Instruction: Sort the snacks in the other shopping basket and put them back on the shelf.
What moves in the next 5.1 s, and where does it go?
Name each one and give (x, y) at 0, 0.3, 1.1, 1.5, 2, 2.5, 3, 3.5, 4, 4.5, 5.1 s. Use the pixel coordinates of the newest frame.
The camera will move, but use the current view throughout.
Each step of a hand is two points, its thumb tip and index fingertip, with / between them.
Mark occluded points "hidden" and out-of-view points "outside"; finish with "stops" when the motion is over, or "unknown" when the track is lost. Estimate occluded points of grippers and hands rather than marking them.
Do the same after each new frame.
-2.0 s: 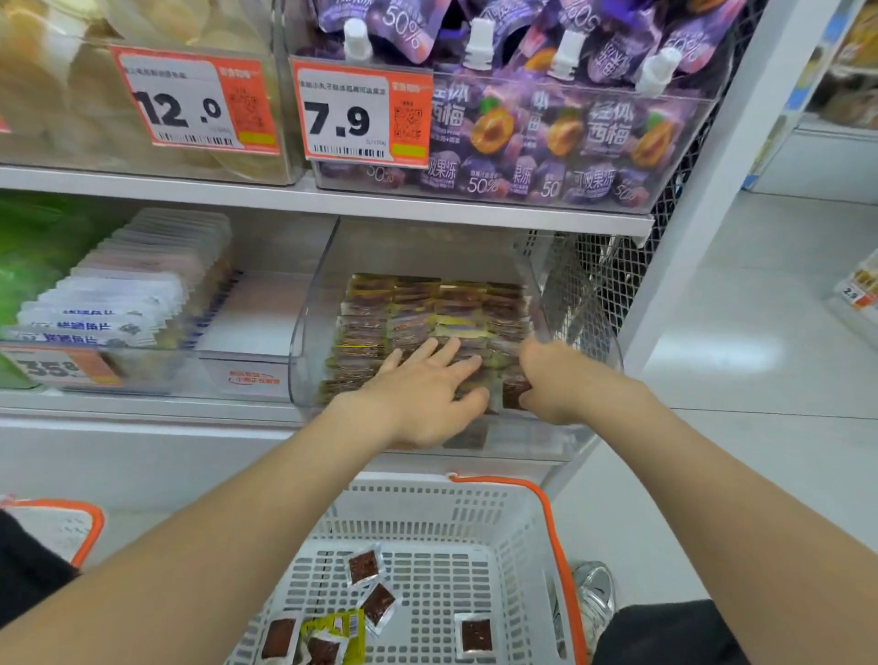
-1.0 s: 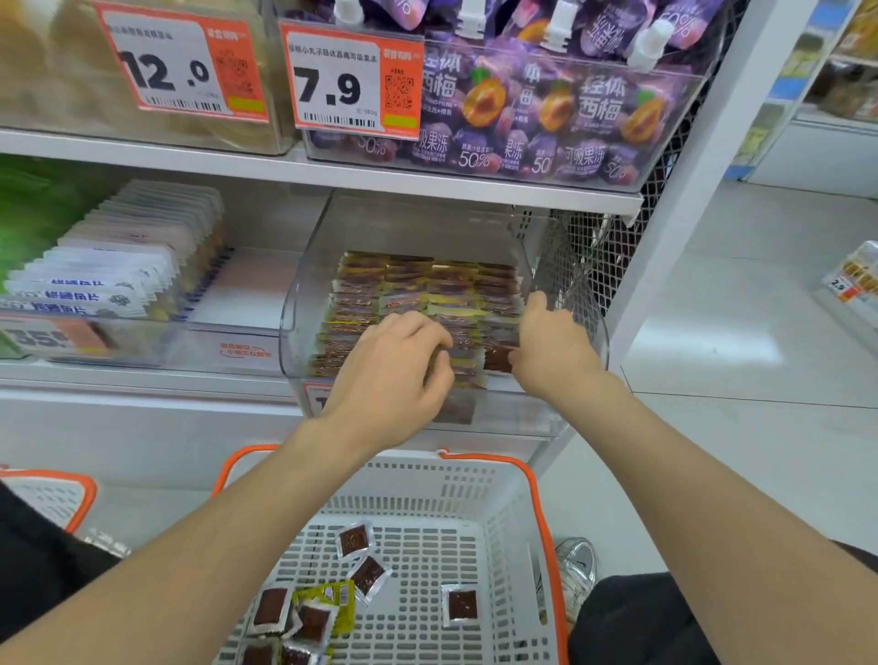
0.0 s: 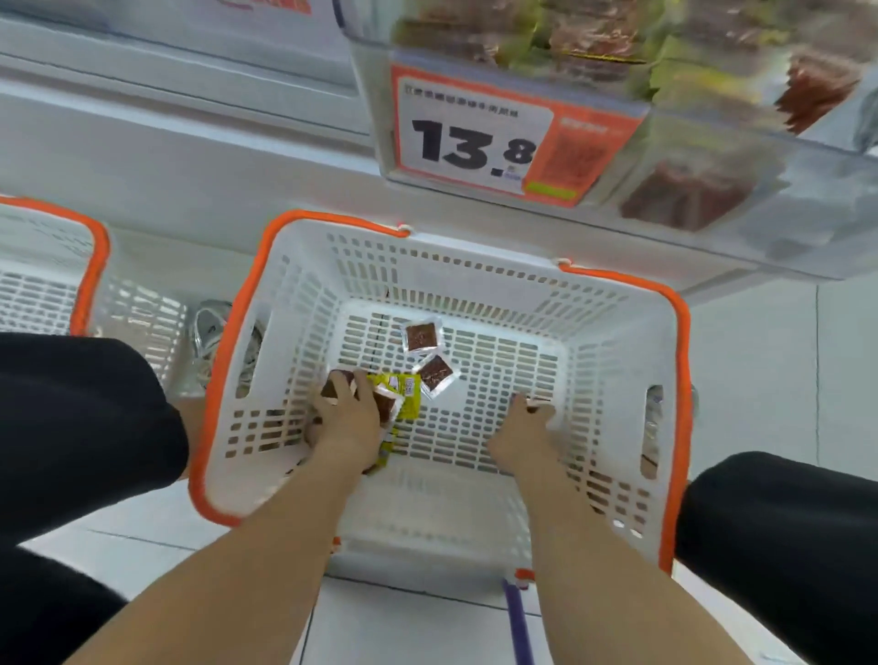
first bunch of yellow snack packets: (373, 403) (422, 404) (412, 412) (386, 379) (424, 395) (454, 487) hidden hidden hidden hidden hidden
brown and yellow snack packet: (532, 410) (472, 420) (446, 414) (461, 396) (434, 356) (451, 339) (467, 308) hidden hidden hidden hidden
left hand: (366, 436)/(348, 371) (407, 430)/(424, 388) (410, 415)/(402, 390) (385, 355)/(377, 376) (417, 355)/(438, 357) (453, 329)/(429, 320) (442, 300)/(459, 252) (436, 298)/(482, 233) (426, 290)/(461, 184) (444, 301)/(463, 191) (458, 274)/(453, 155)
right hand: (500, 443)/(521, 399) (476, 439)/(485, 402) (442, 420)/(450, 396) (464, 395)/(474, 411) (398, 382)/(420, 348) (410, 410)/(450, 319) (486, 329)/(511, 253) (469, 326)/(500, 283) (482, 296)/(529, 193) (617, 216)/(615, 140) (643, 239)/(598, 174)

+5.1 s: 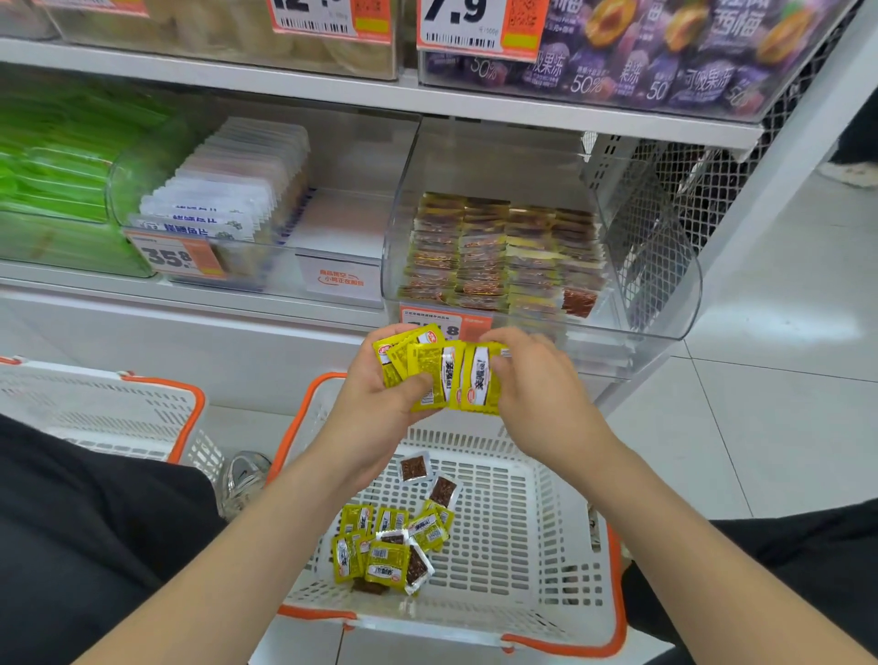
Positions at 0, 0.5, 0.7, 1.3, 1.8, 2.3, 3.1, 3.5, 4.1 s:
first bunch of yellow snack packets: (442, 370) (462, 367) (460, 364) (461, 373) (480, 326) (504, 277) (601, 310) (581, 308) hidden
left hand: (429, 382)/(423, 335) (444, 379)/(440, 345) (448, 386)/(444, 348) (452, 395)/(480, 336) (472, 323)/(476, 282) (502, 257)/(530, 273) (547, 328)/(554, 303) (548, 330)/(547, 301) (531, 329)/(519, 325)
right hand: (500, 360)/(480, 338) (485, 380)/(464, 376) (488, 373)/(468, 373) (467, 389)/(488, 317) (496, 360)/(514, 267) (550, 302)/(511, 237) (618, 307)/(618, 304) (599, 306)/(606, 297) (571, 292)/(554, 295)

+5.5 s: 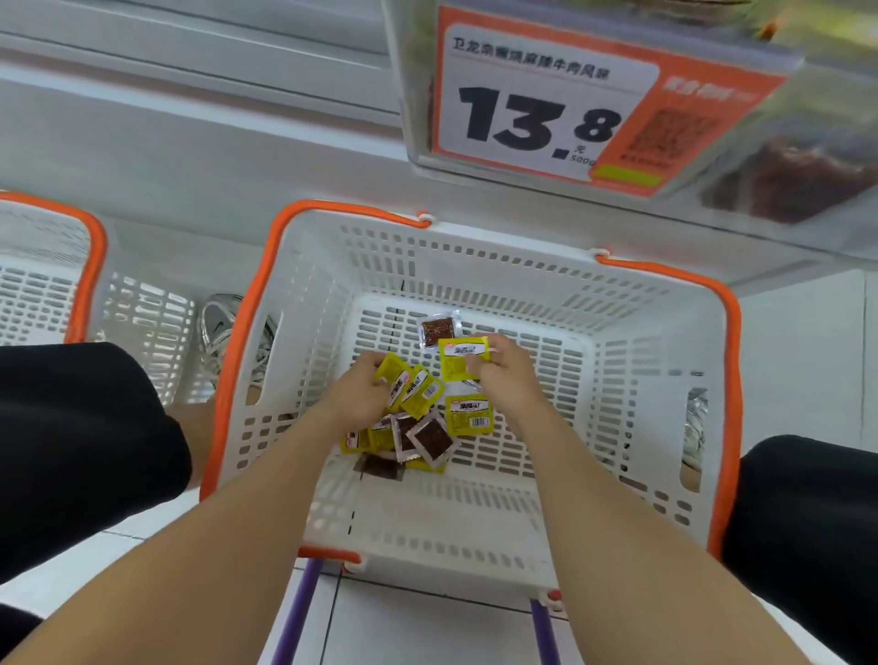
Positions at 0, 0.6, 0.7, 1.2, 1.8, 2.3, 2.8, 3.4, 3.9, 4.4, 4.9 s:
second bunch of yellow snack packets: (402, 384) (416, 366) (402, 355) (421, 338) (408, 367) (372, 344) (387, 377) (438, 351) (452, 344) (450, 331) (447, 335)
left hand: (381, 386)/(394, 366) (396, 366)/(403, 364) (390, 352)/(389, 361) (427, 354)/(421, 328) (396, 366)/(401, 340) (360, 351)/(363, 320) (371, 380)/(382, 347) (436, 347)/(434, 327) (413, 343)/(418, 293) (432, 325)/(432, 298) (413, 302)/(439, 302)
right hand: (470, 358)/(466, 349) (448, 370)/(440, 362) (468, 354)/(457, 357) (444, 343)/(433, 339) (457, 360)/(457, 389) (413, 413)/(410, 361) (449, 432)/(439, 396) (450, 374)/(449, 366) (481, 349)/(480, 342) (483, 334)/(482, 328) (503, 378)/(467, 338)

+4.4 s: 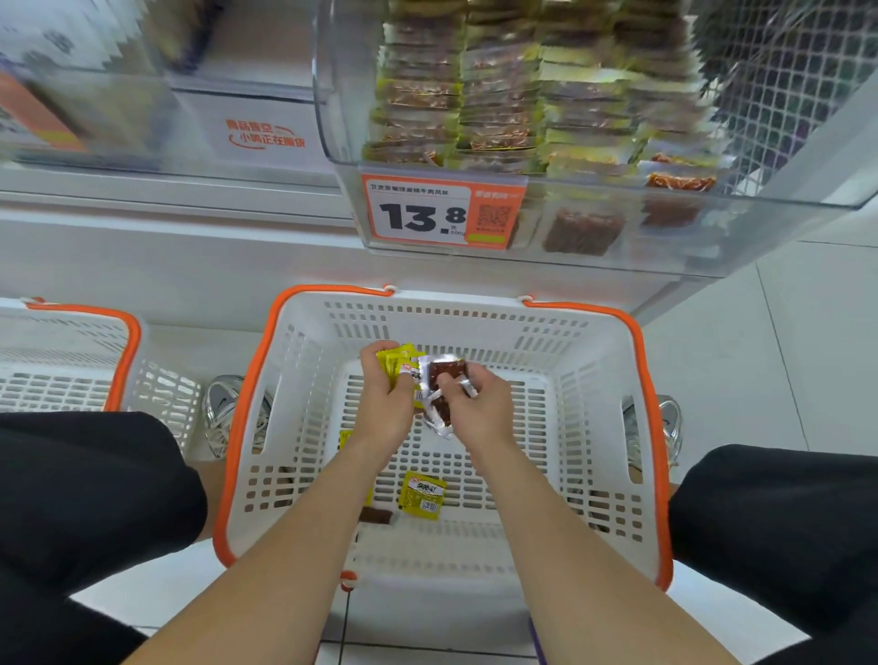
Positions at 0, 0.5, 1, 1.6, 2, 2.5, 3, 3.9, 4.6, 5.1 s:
second bunch of yellow snack packets: (418, 374) (415, 378) (407, 380) (436, 380) (431, 384) (436, 382) (426, 355) (424, 356) (577, 148) (836, 45)
left hand: (403, 371)/(400, 349) (385, 353)/(407, 353) (397, 368)/(404, 348) (421, 369)/(433, 350) (416, 371)/(425, 360) (419, 380)/(442, 355) (406, 362)/(390, 306) (413, 353)/(433, 355) outside/(601, 161) (655, 116)/(667, 158)
right hand: (445, 375)/(445, 370) (468, 410)/(432, 378) (485, 351)/(498, 319) (437, 377)/(441, 353) (456, 385)/(443, 358) (446, 377)/(432, 351) (438, 377)/(444, 360) (435, 364)/(446, 290) (569, 224)/outside (832, 67)/outside

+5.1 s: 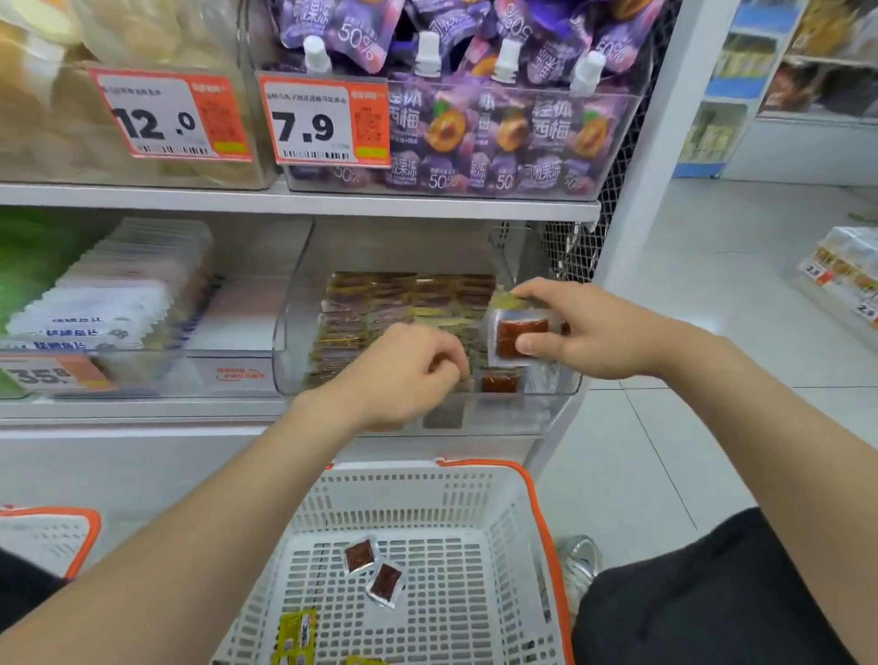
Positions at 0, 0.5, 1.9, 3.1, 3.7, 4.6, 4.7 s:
second bunch of yellow snack packets: (519, 330) (488, 378) hidden hidden hidden (502, 389) (502, 389)
third bunch of yellow snack packets: (295, 638) (295, 638) (295, 638) (312, 638) (295, 608) (342, 550) (337, 546)
left hand: (447, 363)/(463, 379) (464, 384)/(439, 408) (426, 414)/(418, 416) (295, 647)/(307, 626) (278, 623)/(296, 594) (343, 541)/(346, 528) (339, 535)/(339, 525)
right hand: (515, 341)/(507, 305) (491, 395)/(486, 374) (467, 390)/(453, 385) outside outside (364, 543)/(370, 526) (394, 519)/(395, 522)

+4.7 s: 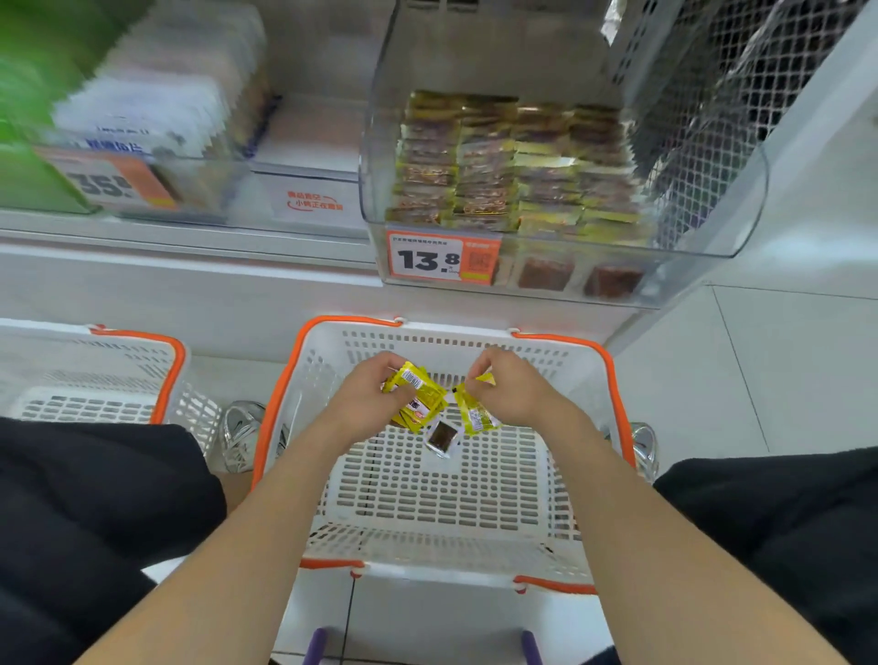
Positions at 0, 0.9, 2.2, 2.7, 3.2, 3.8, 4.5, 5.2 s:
third bunch of yellow snack packets: (416, 396) (441, 365) (378, 423) (389, 415) (375, 427) (377, 421) (440, 379) (595, 68)
brown and yellow snack packet: (419, 411) (419, 411) (419, 411) (416, 413) (414, 415) (436, 422) (450, 374) (543, 193)
brown and yellow snack packet: (442, 436) (442, 436) (440, 438) (401, 416) (378, 431) (377, 425) (438, 378) (536, 146)
left hand: (412, 388)/(413, 379) (419, 372)/(404, 356) (380, 426)/(389, 409) (385, 395)/(400, 402) (377, 428)/(380, 412) (383, 407)/(386, 401) (456, 354)/(463, 342) (521, 112)/(547, 124)
right hand: (468, 380)/(471, 383) (451, 377)/(441, 374) (453, 443)/(449, 430) (412, 413)/(401, 398) (428, 444)/(410, 403) (454, 423)/(443, 424) (453, 382)/(436, 329) (550, 164)/(539, 72)

